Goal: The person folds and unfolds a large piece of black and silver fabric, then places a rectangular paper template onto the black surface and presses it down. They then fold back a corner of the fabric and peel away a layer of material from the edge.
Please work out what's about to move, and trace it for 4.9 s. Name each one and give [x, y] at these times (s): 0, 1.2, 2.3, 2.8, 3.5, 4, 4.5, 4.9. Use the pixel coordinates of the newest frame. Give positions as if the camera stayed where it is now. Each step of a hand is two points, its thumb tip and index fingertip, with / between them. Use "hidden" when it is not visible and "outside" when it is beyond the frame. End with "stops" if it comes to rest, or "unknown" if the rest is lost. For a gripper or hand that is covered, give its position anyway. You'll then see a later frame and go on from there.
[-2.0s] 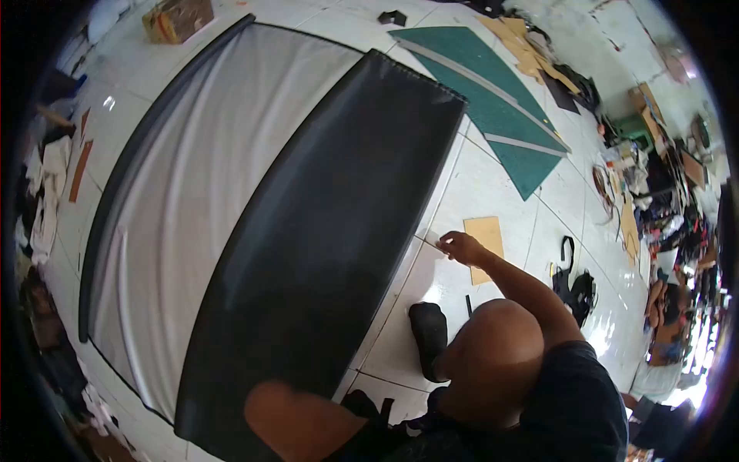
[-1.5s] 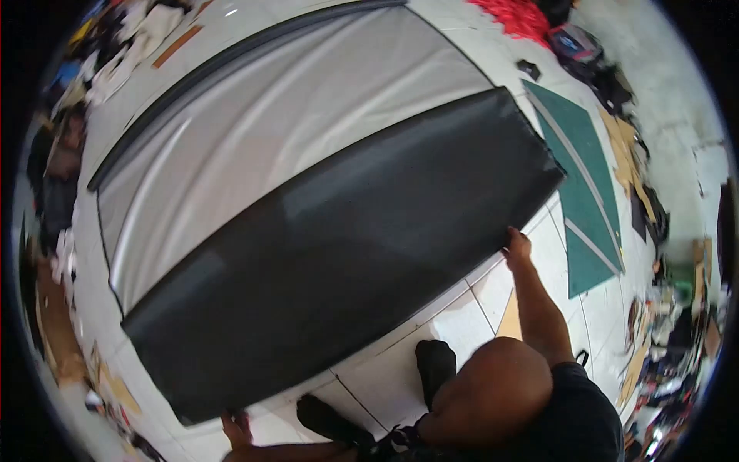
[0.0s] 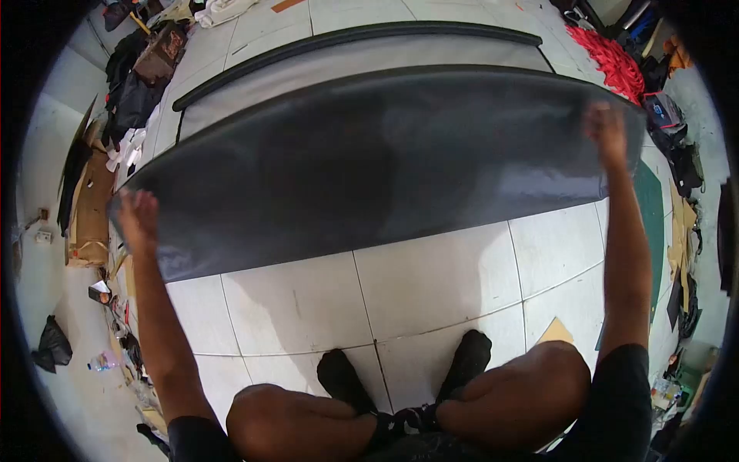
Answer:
black and silver fabric sheet: [369, 144] [359, 122] [473, 170] [478, 172] [461, 174] [430, 176] [364, 185] [360, 172]
left hand: [130, 194]/[134, 192] [228, 241]/[225, 245] [236, 263]/[224, 253] [355, 158]/[355, 155] [370, 172]/[363, 163] [371, 176]/[355, 156] stops
right hand: [603, 112]/[598, 102] [514, 180]/[518, 197] [594, 258]/[590, 267] [613, 249]/[608, 255] [614, 255]/[612, 269] [599, 206]/[606, 205] [383, 67]/[386, 61] [381, 49]/[387, 45]

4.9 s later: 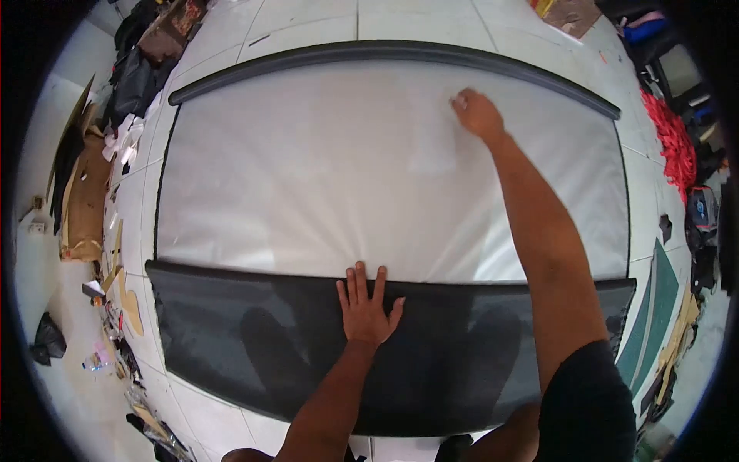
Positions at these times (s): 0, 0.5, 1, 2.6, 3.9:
black and silver fabric sheet: [387, 248] [432, 275] [415, 286] [411, 443] [435, 211]
left hand: [400, 298]/[381, 269] [402, 303]/[382, 273] [242, 389]/[229, 376] [121, 338]/[118, 324] [301, 308]/[281, 283]
right hand: [453, 102]/[461, 94] [558, 385]/[566, 384] [549, 406]/[542, 404] [656, 361]/[661, 352] [501, 309]/[520, 279]

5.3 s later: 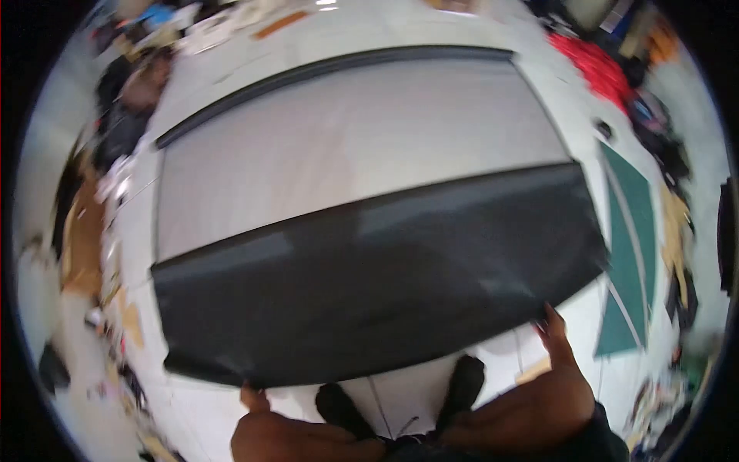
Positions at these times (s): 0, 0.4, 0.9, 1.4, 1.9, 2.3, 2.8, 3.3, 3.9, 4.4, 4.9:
black and silver fabric sheet: [369, 219] [431, 207] [457, 191] [455, 192] [461, 190] [458, 189] [459, 193] [383, 213] [337, 236] [351, 298] [348, 196]
left hand: [249, 379]/[250, 376] [226, 354]/[213, 350] [316, 220]/[313, 208] [316, 219]/[313, 210] [320, 221]/[314, 208] [322, 224]/[316, 208] [324, 225]/[316, 206] [235, 368]/[226, 375] [221, 385]/[227, 384] [158, 393]/[162, 386] [264, 320]/[234, 296]
right hand: [549, 303]/[543, 304] [591, 273]/[586, 280] [609, 260]/[607, 266] [609, 258]/[602, 266] [608, 253]/[604, 267] [607, 252]/[606, 265] [609, 254]/[617, 265] [556, 299]/[560, 304] [585, 298]/[580, 294] [639, 266]/[633, 260] [470, 273]/[480, 241]

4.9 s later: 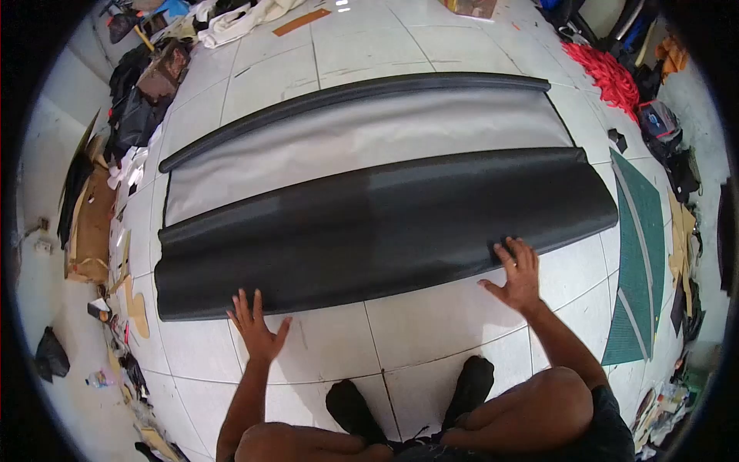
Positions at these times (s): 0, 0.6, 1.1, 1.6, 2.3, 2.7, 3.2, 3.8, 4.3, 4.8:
black and silver fabric sheet: [375, 191] [369, 169] [327, 171] [396, 178] [470, 221] [489, 213] [483, 216] [437, 205] [384, 211] [371, 209]
left hand: [280, 313]/[252, 287] [276, 269]/[260, 251] [233, 274]/[219, 277] [225, 300]/[226, 295] [248, 285]/[238, 273] [358, 198]/[356, 188] [361, 205]/[357, 202] [387, 221]/[368, 200] unknown
right hand: [492, 271]/[503, 240] [469, 232]/[476, 200] [498, 216]/[514, 209] [536, 231]/[535, 231] [596, 275]/[592, 285] [611, 266]/[608, 273] [609, 267]/[607, 284] [508, 183]/[510, 170] [414, 112]/[418, 102] [555, 288]/[571, 279]

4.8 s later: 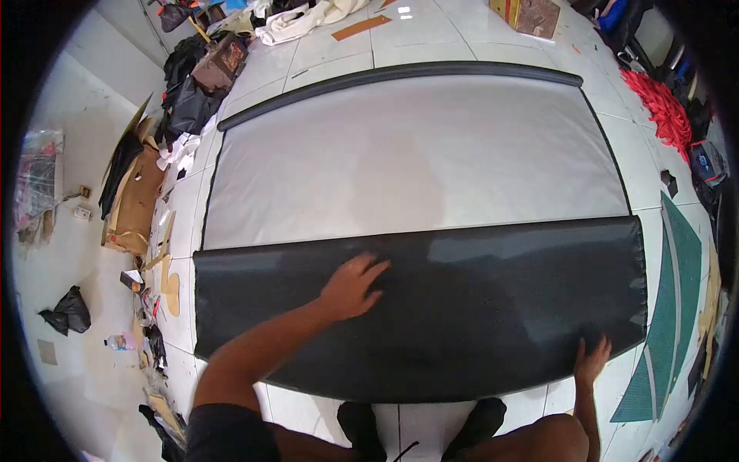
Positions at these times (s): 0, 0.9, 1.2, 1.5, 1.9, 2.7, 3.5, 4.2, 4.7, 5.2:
black and silver fabric sheet: [416, 237] [415, 278] [413, 312] [404, 239] [403, 195] [381, 168] [433, 182] [510, 229] [524, 224] [507, 231]
left hand: [379, 294]/[377, 266] [254, 400]/[258, 397] [193, 375]/[196, 371] [193, 240]/[195, 237] [320, 300]/[303, 276] [319, 268]/[304, 248] [253, 315]/[257, 313] [278, 302]/[273, 281] [414, 218]/[411, 214] [395, 275]/[392, 260]
right hand: [583, 340]/[601, 334] [610, 378]/[607, 373] [661, 356]/[657, 347] [626, 222]/[631, 210] [511, 298]/[519, 269] [505, 255]/[517, 229] [573, 294]/[571, 298] [638, 323]/[642, 328] [641, 319]/[635, 330] [629, 333]/[636, 343]

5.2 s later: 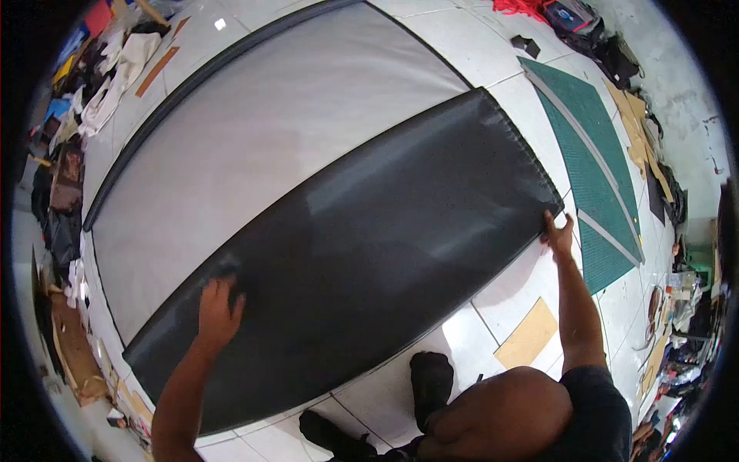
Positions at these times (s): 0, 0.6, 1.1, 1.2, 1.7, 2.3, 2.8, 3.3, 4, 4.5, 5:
black and silver fabric sheet: [318, 196] [244, 267] [254, 288] [265, 307] [197, 307] [192, 232] [203, 217] [237, 196] [237, 276] [220, 306] [236, 310]
left hand: [239, 302]/[230, 289] [221, 422]/[230, 424] [230, 451]/[230, 445] outside/[238, 456] [109, 386]/[116, 386] [208, 347]/[187, 337] [183, 356]/[175, 356] [185, 376]/[186, 373] [198, 437]/[204, 433] [189, 438]/[192, 437] [195, 439]/[204, 447]
right hand: [546, 214]/[564, 217] [520, 232]/[516, 233] [554, 253]/[547, 250] [570, 266]/[562, 257] [518, 89]/[513, 83] [364, 241]/[361, 205] [388, 212]/[407, 192] [437, 193]/[443, 194] [494, 249]/[505, 248] [313, 183]/[301, 167] [313, 183]/[313, 175]

